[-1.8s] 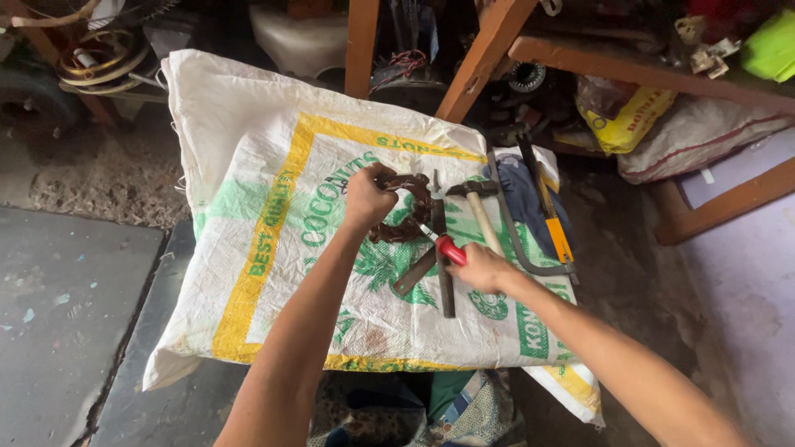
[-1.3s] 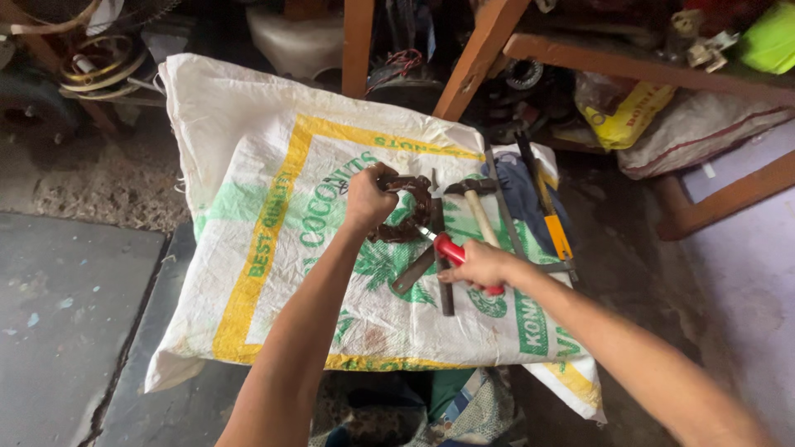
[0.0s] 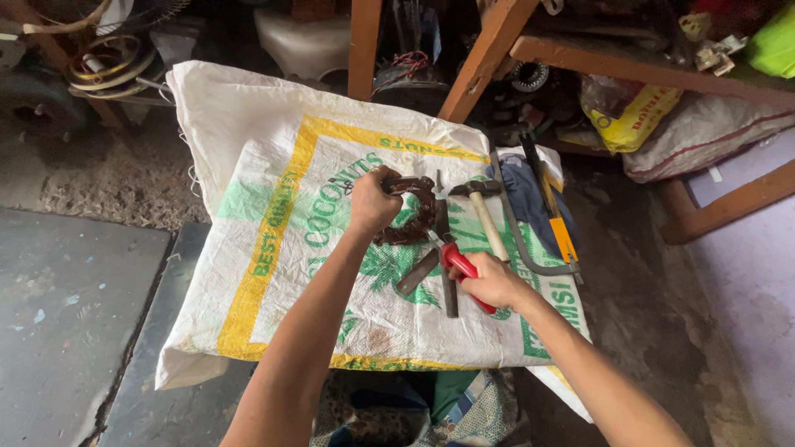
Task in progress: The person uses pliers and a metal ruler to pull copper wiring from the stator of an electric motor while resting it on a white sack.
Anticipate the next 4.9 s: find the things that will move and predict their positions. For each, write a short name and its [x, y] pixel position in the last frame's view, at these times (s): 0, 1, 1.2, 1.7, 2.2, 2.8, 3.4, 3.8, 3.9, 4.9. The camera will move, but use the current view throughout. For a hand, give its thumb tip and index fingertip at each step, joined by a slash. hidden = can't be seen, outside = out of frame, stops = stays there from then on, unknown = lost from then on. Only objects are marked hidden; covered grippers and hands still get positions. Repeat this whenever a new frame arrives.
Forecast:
right hand: [464, 287]/[457, 280] [436, 287]/[457, 289] [440, 289]/[459, 292] [460, 291]/[458, 286] [459, 281]/[461, 282] [445, 272]/[459, 276] [433, 291]/[456, 284] [441, 271]/[444, 276] [446, 271]/[447, 277] [458, 284]/[450, 273]

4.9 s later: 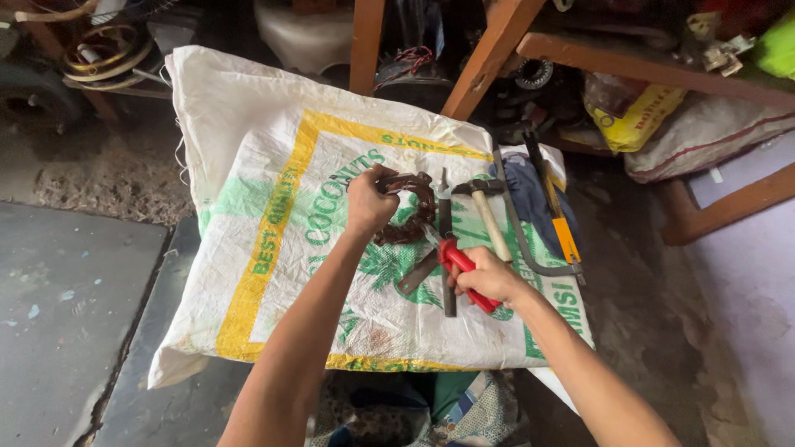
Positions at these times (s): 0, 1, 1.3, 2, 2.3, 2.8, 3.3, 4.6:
red-handled pliers: [460, 262] [459, 255] [458, 259] [475, 253] [467, 237] [465, 221] [463, 220] [455, 241]
left hand: [394, 189]/[393, 175] [396, 193]/[397, 176] [397, 192]/[401, 176] [386, 192]/[386, 176] [382, 189]/[384, 174] [381, 188]/[380, 175] stops
right hand: [462, 284]/[453, 273] [447, 266]/[465, 260] [437, 280]/[457, 280] [491, 269]/[493, 246] [487, 248]/[489, 243] [480, 242]/[489, 222] [478, 233]/[486, 209] [461, 261]/[472, 250]

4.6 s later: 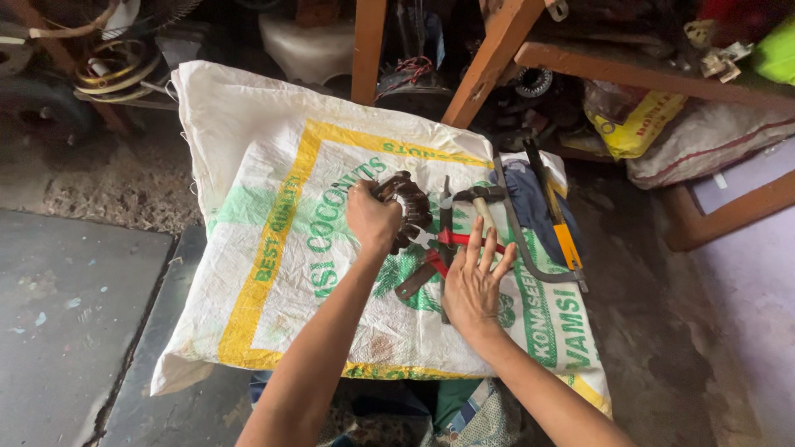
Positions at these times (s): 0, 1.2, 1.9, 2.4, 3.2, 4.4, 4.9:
red-handled pliers: [452, 248] [464, 255] [475, 262] [475, 262] [475, 262] [461, 257] [469, 264]
right hand: [459, 268]/[470, 257] [452, 268]/[476, 265] [409, 224]/[423, 226] [421, 224]/[422, 233] [409, 215]/[432, 192] [442, 266]/[470, 235] [465, 286]/[470, 283]

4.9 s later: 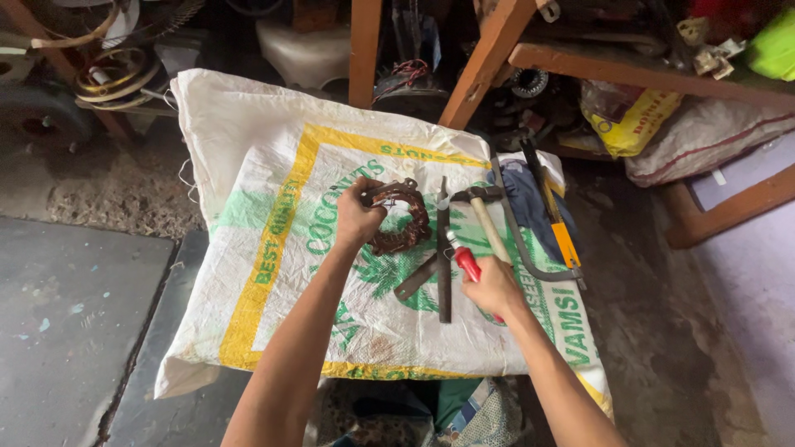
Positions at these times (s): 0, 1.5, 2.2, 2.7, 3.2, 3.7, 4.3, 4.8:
red-handled pliers: [470, 266] [452, 269] [454, 267] [454, 262] [449, 265] [448, 266] [474, 267] [468, 271]
left hand: [379, 206]/[379, 188] [388, 209]/[389, 190] [388, 208]/[389, 190] [392, 206]/[392, 190] [392, 206]/[393, 190] [390, 204]/[390, 190] [376, 208]/[373, 190] [406, 231]/[399, 208]
right hand: [467, 288]/[471, 285] [455, 295]/[449, 279] [465, 291]/[465, 283] [454, 284]/[450, 272] [430, 284]/[459, 285] [438, 289]/[465, 289] [474, 290]/[491, 262] [457, 284]/[486, 262]

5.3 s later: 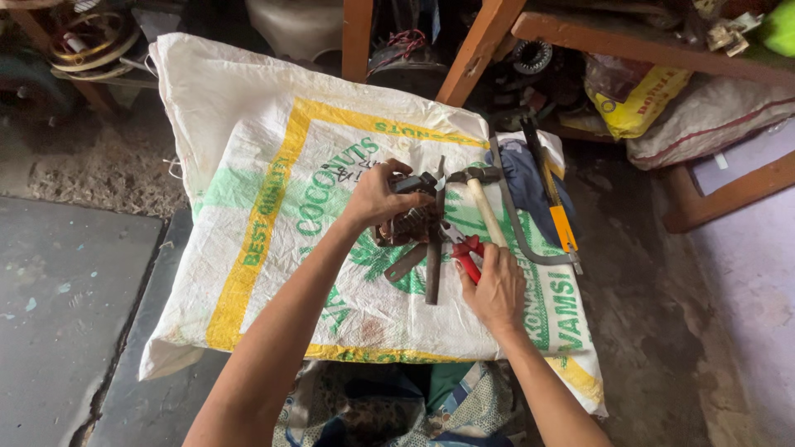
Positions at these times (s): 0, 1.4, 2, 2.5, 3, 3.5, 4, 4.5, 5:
copper-wound motor stator: [404, 211] [408, 217] [402, 216] [409, 197] [403, 199] [395, 205] [388, 216] [390, 208] [384, 207]
red-handled pliers: [467, 255] [472, 255] [475, 256] [484, 250] [452, 250] [444, 253] [446, 249] [441, 251] [438, 248]
left hand: [424, 203]/[403, 177] [401, 219]/[413, 210] [398, 242]/[408, 209] [422, 161]/[415, 171] [391, 161]/[391, 178] [346, 150]/[376, 166] [417, 217]/[394, 186] [412, 196]/[396, 192] [403, 186]/[386, 181]
right hand: [460, 269]/[486, 247] [467, 267]/[496, 247] [467, 269]/[496, 250] [475, 268]/[504, 253] [456, 274]/[463, 264] [452, 284]/[458, 268] [451, 275]/[461, 262] [449, 278]/[456, 264] [443, 275]/[453, 264]

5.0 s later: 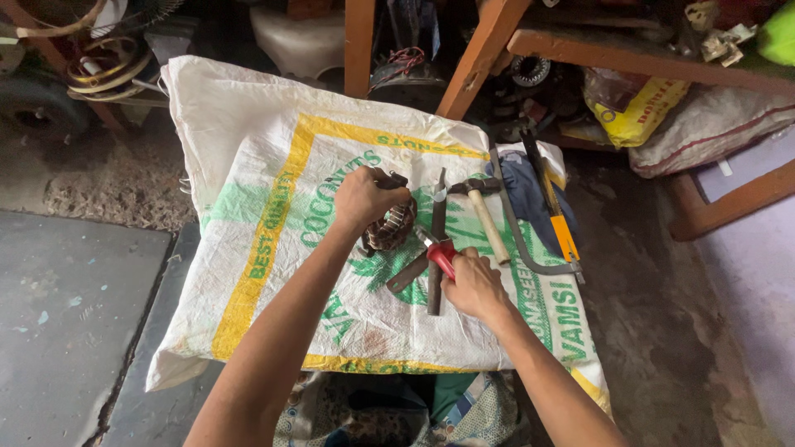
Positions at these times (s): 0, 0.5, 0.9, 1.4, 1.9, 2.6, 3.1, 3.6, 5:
copper-wound motor stator: [386, 216] [387, 212] [384, 213] [388, 220] [387, 222] [397, 220] [401, 216] stops
red-handled pliers: [441, 256] [439, 251] [444, 254] [454, 262] [455, 261] [458, 268] [462, 256] [456, 248] [456, 245]
left hand: [405, 196]/[389, 190] [402, 196]/[389, 187] [403, 197]/[389, 189] [392, 203]/[397, 188] [399, 207]/[399, 194] [415, 204]/[398, 192] [428, 206]/[408, 193] [439, 190]/[412, 180] [432, 190]/[401, 182]
right hand: [446, 283]/[456, 272] [446, 279]/[455, 270] [454, 278]/[451, 270] [469, 282]/[458, 269] [477, 277]/[472, 267] [474, 293]/[475, 281] [480, 283]/[482, 271] [454, 280]/[461, 271] [455, 278]/[463, 271]

